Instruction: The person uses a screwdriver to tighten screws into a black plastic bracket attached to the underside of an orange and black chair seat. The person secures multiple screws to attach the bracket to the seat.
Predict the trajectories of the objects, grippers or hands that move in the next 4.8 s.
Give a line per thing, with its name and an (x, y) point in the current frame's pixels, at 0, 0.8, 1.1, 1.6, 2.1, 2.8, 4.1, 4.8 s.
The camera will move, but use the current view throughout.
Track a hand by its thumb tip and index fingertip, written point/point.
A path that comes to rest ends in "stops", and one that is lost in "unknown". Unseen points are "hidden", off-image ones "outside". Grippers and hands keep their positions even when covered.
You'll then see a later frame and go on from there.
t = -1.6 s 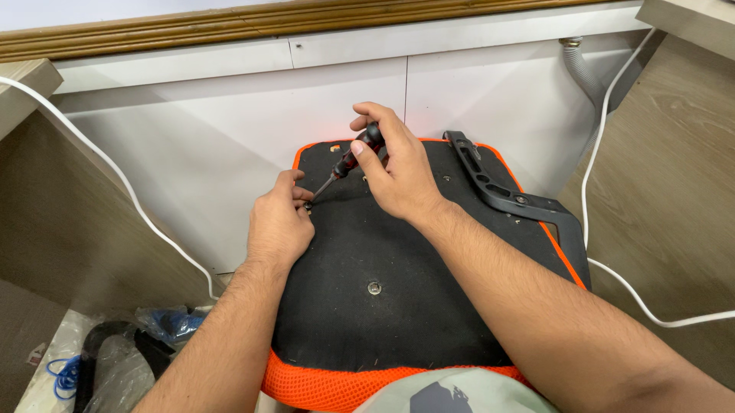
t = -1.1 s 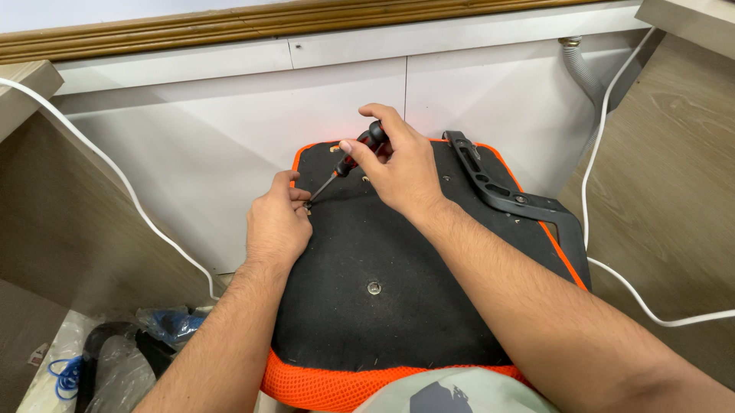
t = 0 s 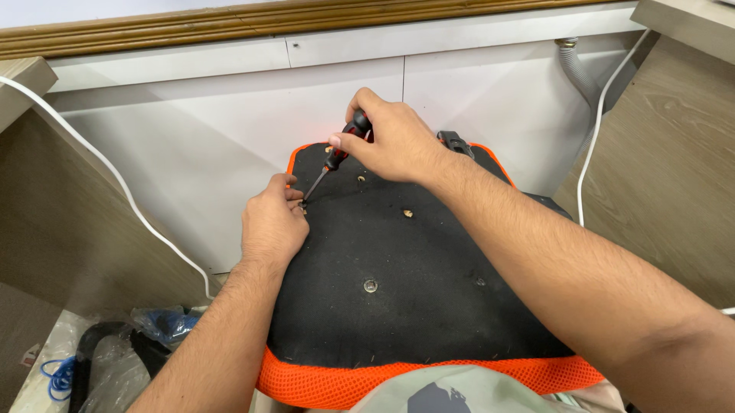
black and red screwdriver: (338, 155) (333, 154) (337, 156) (336, 156) (334, 156) (336, 158) (335, 160) (320, 157)
right hand: (337, 141)/(357, 123) (325, 130)/(328, 90) (335, 140)/(340, 110) (341, 142)/(350, 121) (330, 145)/(326, 109) (336, 144)/(348, 124) (338, 148)/(337, 129) (318, 141)/(323, 121)

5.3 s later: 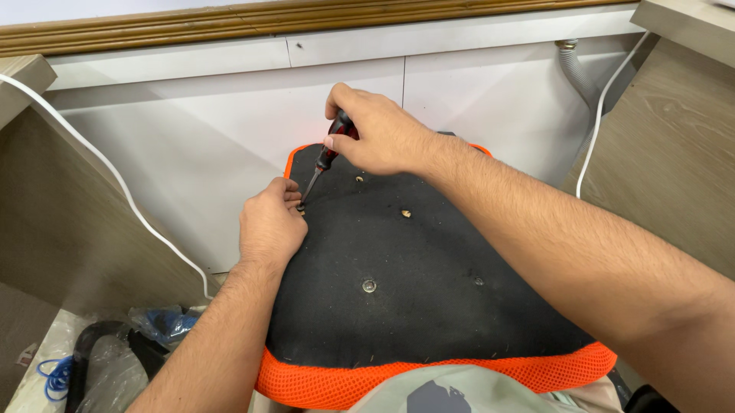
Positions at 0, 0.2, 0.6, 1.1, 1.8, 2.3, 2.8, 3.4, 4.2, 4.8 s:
right hand: (324, 139)/(330, 113) (327, 138)/(347, 122) (323, 148)/(334, 117) (317, 139)/(318, 115) (326, 141)/(330, 122) (332, 140)/(346, 123) (328, 144)/(340, 124) (331, 147)/(341, 129) (327, 150)/(346, 129) (318, 155)/(329, 127)

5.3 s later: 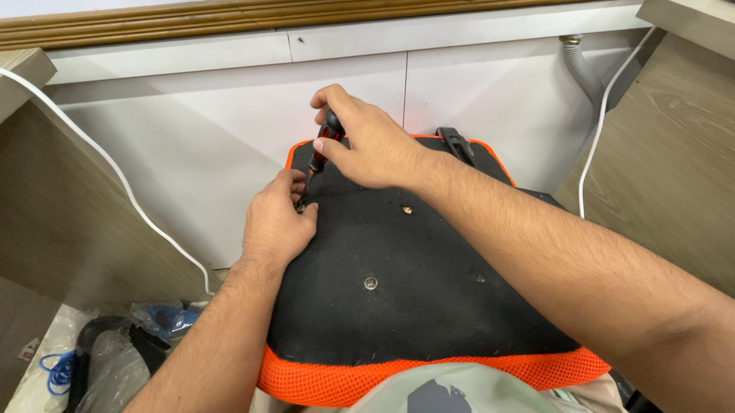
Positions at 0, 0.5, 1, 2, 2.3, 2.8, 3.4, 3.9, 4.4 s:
black and red screwdriver: (319, 156) (396, 119) (418, 153) (387, 165) (403, 156) (485, 146) (506, 159) (498, 163) (504, 175)
left hand: (310, 208)/(300, 180) (316, 210)/(302, 181) (328, 206)/(313, 187) (361, 199)/(349, 179) (361, 198)/(341, 175) (358, 197)/(338, 175) (355, 196)/(336, 177) unknown
right hand: (308, 139)/(308, 99) (413, 90)/(434, 79) (444, 143)/(451, 146) (399, 158)/(408, 155) (422, 140)/(441, 134) (483, 79)/(497, 77) (502, 184)/(518, 185) (495, 186)/(514, 188) (495, 183)/(513, 190)

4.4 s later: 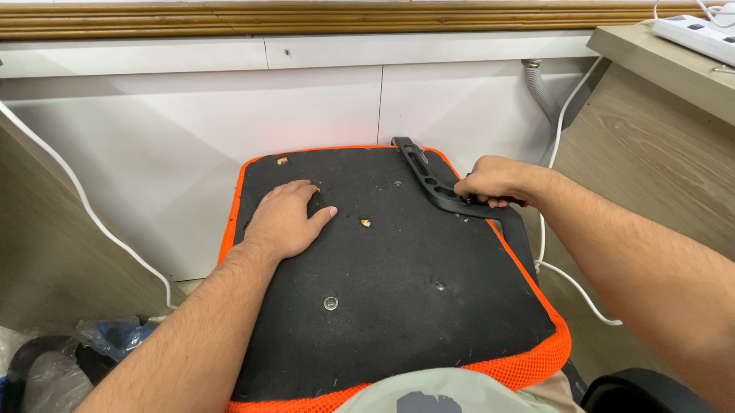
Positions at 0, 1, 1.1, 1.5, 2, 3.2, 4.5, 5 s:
black and red screwdriver: (473, 188) (380, 184) (372, 186) (350, 179) (332, 166) (372, 144) (369, 190) (368, 195)
small black screw: hidden (361, 199) (355, 200) (337, 195) (316, 189) stops
right hand: (465, 196)/(482, 202) (366, 206)/(370, 204) (356, 209)/(359, 198) (346, 191)/(347, 191) (324, 190)/(322, 188) (329, 116)/(373, 128) (376, 199)/(380, 187) (377, 192)/(389, 196)

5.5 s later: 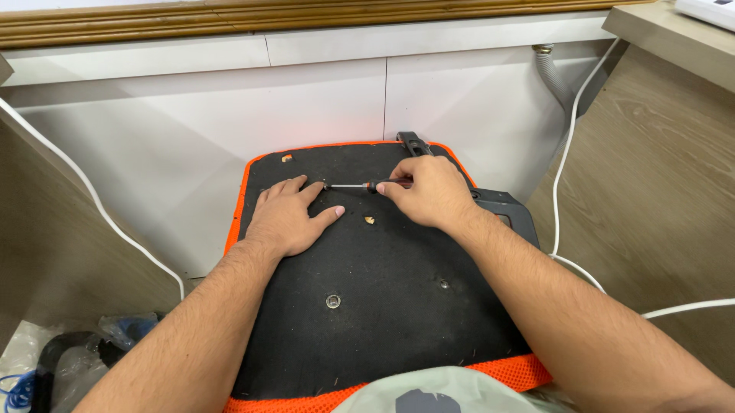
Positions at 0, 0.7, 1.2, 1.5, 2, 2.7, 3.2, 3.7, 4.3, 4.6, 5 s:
right hand: (380, 190)/(394, 187) (374, 176)/(397, 192) (373, 176)/(391, 202) (375, 194)/(385, 178) (369, 196)/(374, 176) (368, 186)/(389, 188) (369, 196)/(380, 180) (369, 202)/(374, 183) (370, 197)/(377, 180) (362, 185)/(372, 198) (373, 193)/(377, 183)

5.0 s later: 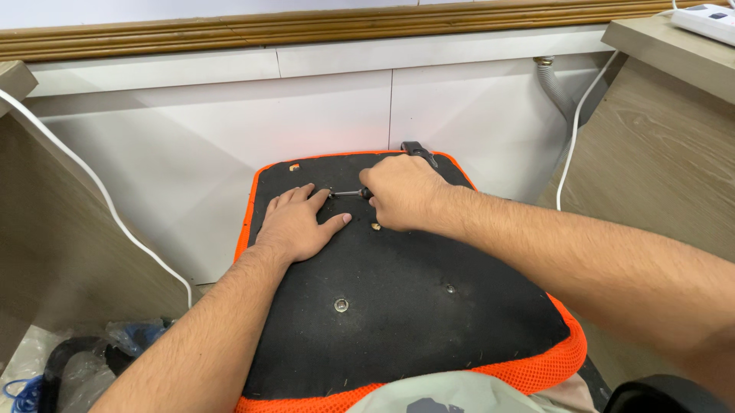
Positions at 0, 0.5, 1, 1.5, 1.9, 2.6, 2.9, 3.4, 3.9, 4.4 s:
black and red screwdriver: (366, 193) (367, 195) (368, 194) (363, 191) (362, 187) (354, 165) (348, 162) (345, 160) stops
right hand: (380, 203)/(383, 193) (381, 203)/(375, 194) (390, 202)/(369, 192) (364, 192)/(373, 185) (365, 187)/(376, 185) (357, 158)/(376, 138) (345, 146)/(359, 135) (352, 155)/(344, 126) (334, 152)/(326, 133) (338, 138)/(338, 127)

